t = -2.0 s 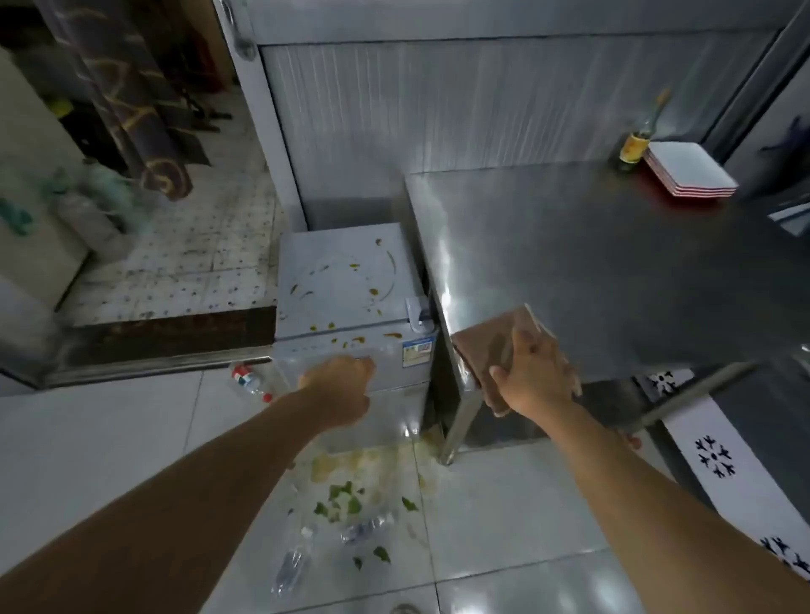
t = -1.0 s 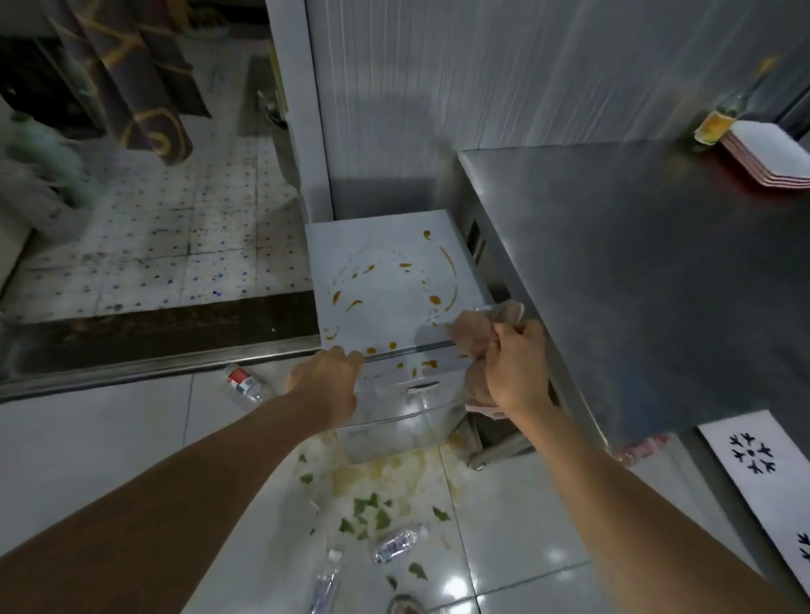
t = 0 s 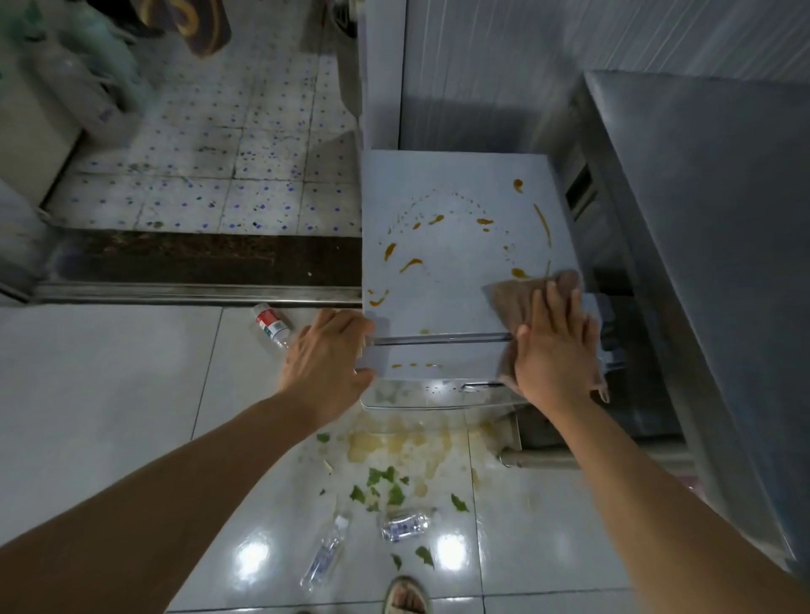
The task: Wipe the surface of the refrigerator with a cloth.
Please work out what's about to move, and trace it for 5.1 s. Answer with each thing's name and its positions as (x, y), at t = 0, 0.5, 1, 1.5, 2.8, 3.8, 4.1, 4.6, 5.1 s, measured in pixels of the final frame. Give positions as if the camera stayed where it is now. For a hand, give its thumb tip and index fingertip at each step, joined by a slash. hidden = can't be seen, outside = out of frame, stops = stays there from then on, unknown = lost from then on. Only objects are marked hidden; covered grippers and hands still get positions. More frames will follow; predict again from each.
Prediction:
brown cloth: (532, 317) (378, 316) (396, 325) (542, 313) (412, 241) (388, 165) (460, 167) (531, 208) (528, 176)
left hand: (377, 365)/(373, 320) (326, 368)/(327, 323) (333, 369)/(336, 325) (421, 338)/(429, 296) (334, 279)/(340, 255) (337, 176)/(347, 151) (367, 172)/(382, 144) (403, 178)/(421, 158) (402, 185)/(414, 169)
right hand: (524, 324)/(541, 292) (359, 348)/(358, 306) (360, 357)/(364, 316) (525, 326)/(551, 297) (399, 254)/(409, 232) (354, 168)/(364, 140) (447, 164)/(459, 141) (516, 199)/(547, 185) (520, 162)/(537, 145)

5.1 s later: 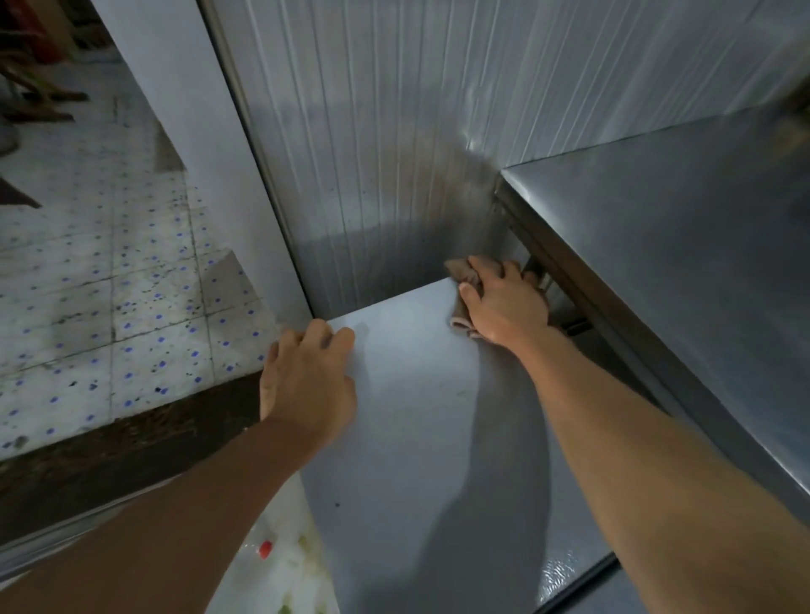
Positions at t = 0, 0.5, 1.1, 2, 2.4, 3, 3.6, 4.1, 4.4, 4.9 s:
brown cloth: (481, 294) (519, 364) (499, 369) (564, 430) (421, 426) (323, 428) (336, 480) (599, 517) outside outside
left hand: (336, 375)/(343, 344) (304, 403)/(328, 358) (284, 410)/(309, 367) (318, 450)/(356, 412) (304, 448)/(332, 398) (237, 437)/(260, 386) (239, 482)/(265, 417) (361, 569)/(391, 494) outside/(440, 531) outside/(448, 549)
right hand: (467, 283)/(475, 254) (505, 362)/(520, 322) (480, 367)/(504, 328) (547, 433)/(580, 388) (392, 449)/(400, 391) (283, 458)/(303, 398) (307, 539)/(295, 446) (584, 538)/(585, 451) outside/(529, 575) outside/(587, 593)

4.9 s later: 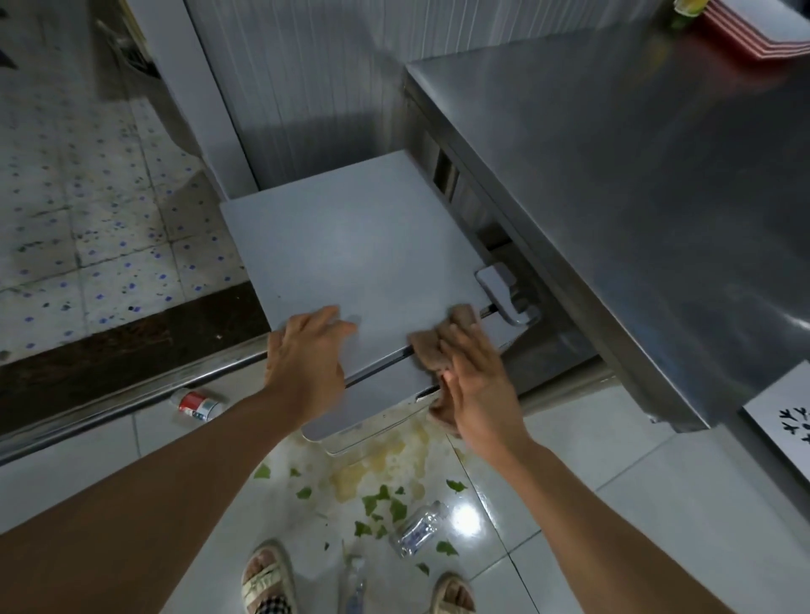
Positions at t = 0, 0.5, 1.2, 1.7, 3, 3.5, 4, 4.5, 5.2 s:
brown cloth: (443, 354) (405, 311) (451, 254) (428, 312) (446, 218) (388, 154) (272, 195) (251, 253) (371, 243)
left hand: (333, 358)/(353, 316) (394, 285)/(409, 288) (407, 217)/(390, 192) (377, 309)/(390, 286) (340, 225)/(339, 193) (336, 221)/(338, 190) (204, 229)/(200, 194) (211, 244)/(208, 214) (260, 290)/(275, 261)
right hand: (425, 382)/(443, 340) (399, 338)/(413, 246) (498, 254)/(498, 202) (458, 347)/(445, 306) (402, 243)/(447, 210) (375, 167)/(386, 142) (261, 205)/(253, 187) (259, 285)/(229, 274) (375, 280)/(364, 245)

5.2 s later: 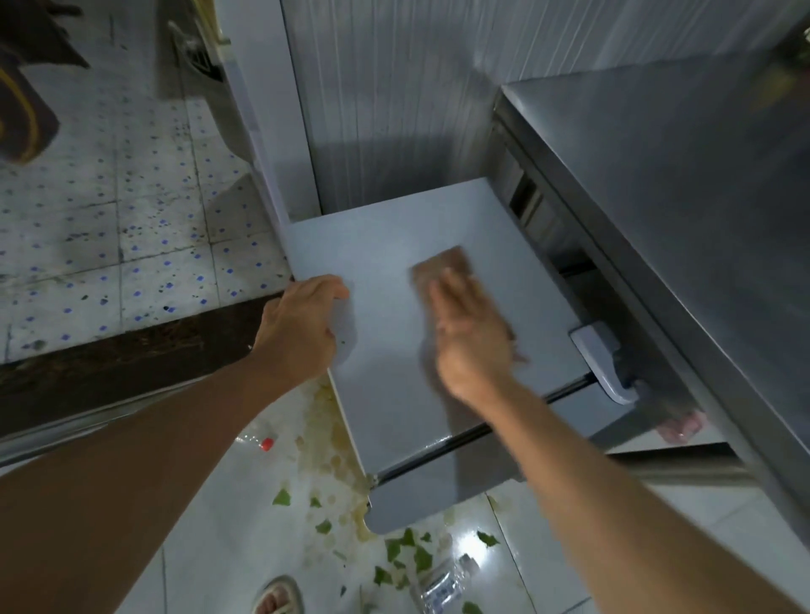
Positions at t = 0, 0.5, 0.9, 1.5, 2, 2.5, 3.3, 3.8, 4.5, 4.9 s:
brown cloth: (449, 285) (551, 337) (376, 392) (452, 443) (575, 384) (597, 414) (580, 416) (541, 460) (497, 464) (499, 491)
left hand: (323, 334)/(339, 297) (333, 394)/(357, 348) (276, 477)/(288, 408) (331, 510)/(350, 443) (411, 520)/(404, 486) (400, 520)/(393, 489) (371, 522)/(385, 509) (370, 528)/(387, 515) (360, 529)/(383, 512) (357, 528)/(385, 517)
right hand: (452, 329)/(439, 285) (546, 378)/(548, 334) (380, 431)/(352, 382) (481, 493)/(452, 449) (565, 438)/(571, 381) (574, 433)/(604, 418) (560, 419)/(608, 412) (517, 458)/(539, 473) (498, 461)/(501, 477) (489, 491)/(497, 495)

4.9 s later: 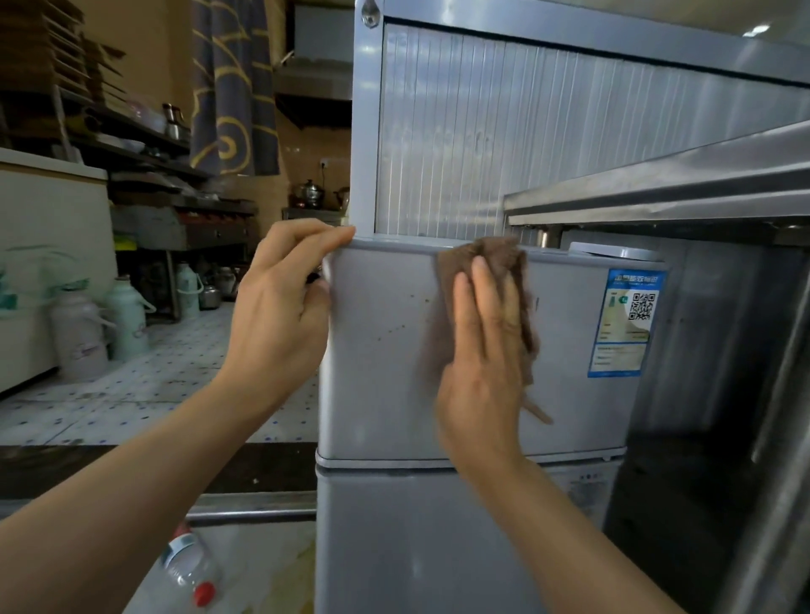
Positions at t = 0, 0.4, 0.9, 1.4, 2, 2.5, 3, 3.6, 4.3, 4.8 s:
brown cloth: (483, 297) (390, 268) (321, 252) (325, 415) (386, 384) (539, 356) (632, 333) (555, 413) (545, 426) (603, 470)
left hand: (307, 281)/(343, 222) (286, 295)/(318, 213) (237, 337)/(245, 270) (238, 382)/(252, 314) (329, 396)/(326, 334) (355, 379)/(327, 339) (352, 383)/(325, 344) (336, 429)/(326, 399) (336, 429)/(329, 406) (328, 451)/(330, 409)
right hand: (480, 344)/(474, 268) (401, 314)/(374, 252) (346, 298)/(315, 256) (375, 447)/(310, 417) (413, 436)/(380, 380) (497, 398)/(539, 338) (603, 359)/(651, 308) (501, 443)/(556, 396) (489, 446)/(548, 410) (605, 453)/(652, 440)

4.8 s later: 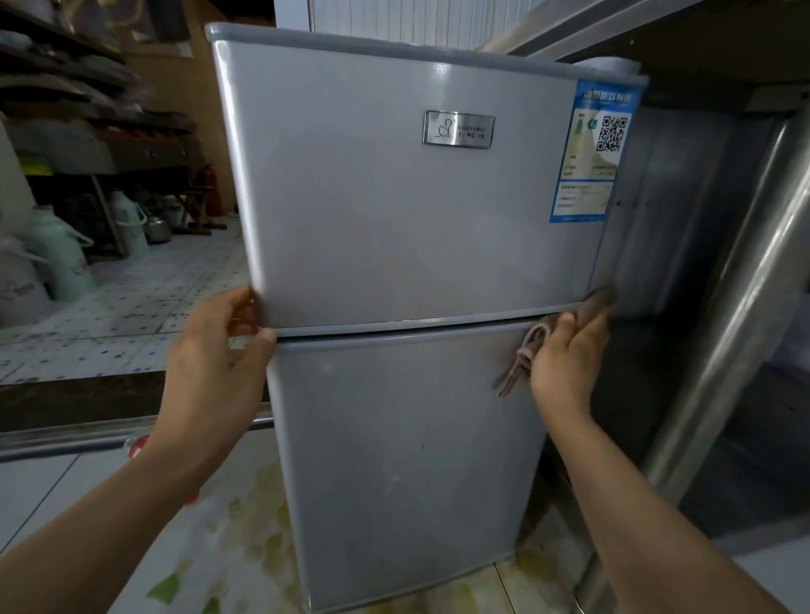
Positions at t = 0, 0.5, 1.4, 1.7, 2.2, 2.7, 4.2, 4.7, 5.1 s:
brown cloth: (563, 329) (492, 329) (286, 328) (289, 384) (342, 364) (554, 359) (403, 472) (360, 431) (324, 354)
left hand: (269, 321)/(267, 279) (267, 327)/(266, 297) (190, 372)/(186, 325) (164, 395)/(164, 347) (248, 407)/(248, 361) (290, 387)/(274, 382) (290, 434)/(283, 429) (286, 462)/(285, 451) (265, 490)/(275, 462)
right hand: (565, 311)/(612, 296) (444, 343)/(496, 307) (276, 355)/(258, 323) (304, 422)/(259, 390) (354, 416)/(320, 365) (538, 368)/(586, 329) (423, 491)/(377, 478) (379, 459)/(340, 440) (354, 385)/(311, 360)

